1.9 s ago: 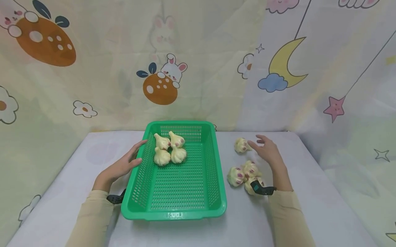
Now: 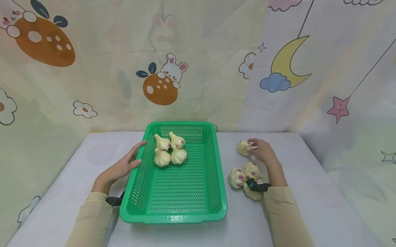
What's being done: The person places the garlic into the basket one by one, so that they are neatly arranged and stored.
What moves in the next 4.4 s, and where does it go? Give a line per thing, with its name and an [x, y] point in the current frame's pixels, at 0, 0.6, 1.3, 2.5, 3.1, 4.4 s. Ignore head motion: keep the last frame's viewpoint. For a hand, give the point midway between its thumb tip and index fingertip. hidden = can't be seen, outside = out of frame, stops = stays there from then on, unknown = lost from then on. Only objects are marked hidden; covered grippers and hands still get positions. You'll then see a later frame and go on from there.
right hand: [250, 146] [247, 144] [246, 145] [242, 151] [242, 152] [246, 151]

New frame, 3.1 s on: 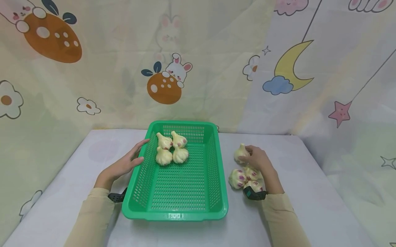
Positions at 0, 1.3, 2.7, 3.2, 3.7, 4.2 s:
garlic bulb: [242, 156] [244, 154] [238, 148] [234, 148] [231, 149] [221, 153]
right hand: [244, 153] [247, 152] [243, 147] [239, 147] [235, 148] [225, 153]

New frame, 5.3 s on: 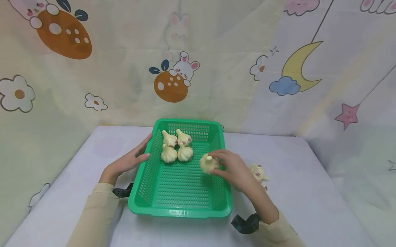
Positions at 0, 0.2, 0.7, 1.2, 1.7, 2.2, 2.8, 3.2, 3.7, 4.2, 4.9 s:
garlic bulb: [209, 164] [208, 164] [208, 156] [182, 152] [168, 164] [168, 172] [168, 170] [166, 170] stops
right hand: [210, 164] [209, 165] [209, 156] [182, 151] [169, 162] [167, 174] [173, 174] [173, 173] [168, 169] stops

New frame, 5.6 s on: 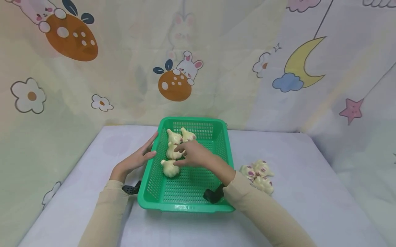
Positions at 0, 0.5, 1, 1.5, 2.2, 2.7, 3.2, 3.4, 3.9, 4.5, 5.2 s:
garlic bulb: [261, 169] [261, 169] [261, 169] [261, 169] [261, 169] [261, 169] [261, 167] [261, 168] [260, 165] [262, 161] [261, 160]
right hand: [175, 160] [202, 146] [243, 144] [256, 144] [271, 156] [270, 163] [267, 164] [266, 163] [265, 159] stops

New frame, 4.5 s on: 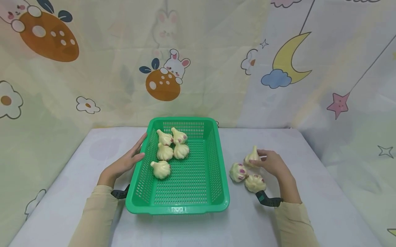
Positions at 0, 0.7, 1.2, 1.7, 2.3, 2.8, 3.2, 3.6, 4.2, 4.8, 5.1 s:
garlic bulb: [252, 158] [252, 158] [252, 155] [251, 157] [250, 158] [250, 158] [250, 154] [249, 151] [246, 148] [240, 147] [236, 147]
right hand: [255, 158] [254, 158] [254, 155] [254, 157] [253, 159] [253, 157] [252, 154] [253, 152] [250, 148] [244, 148] [240, 148]

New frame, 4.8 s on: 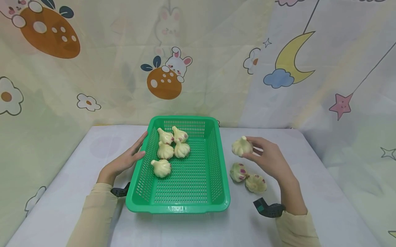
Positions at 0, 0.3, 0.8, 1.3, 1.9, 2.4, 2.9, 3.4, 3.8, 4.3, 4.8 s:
garlic bulb: [242, 147] [238, 147] [230, 150] [222, 153] [210, 158] [201, 163] [196, 170] [197, 170] [196, 171] [197, 166] [183, 151]
right hand: [246, 148] [242, 148] [234, 151] [225, 155] [212, 159] [202, 164] [196, 170] [197, 171] [198, 170] [198, 164] [186, 151]

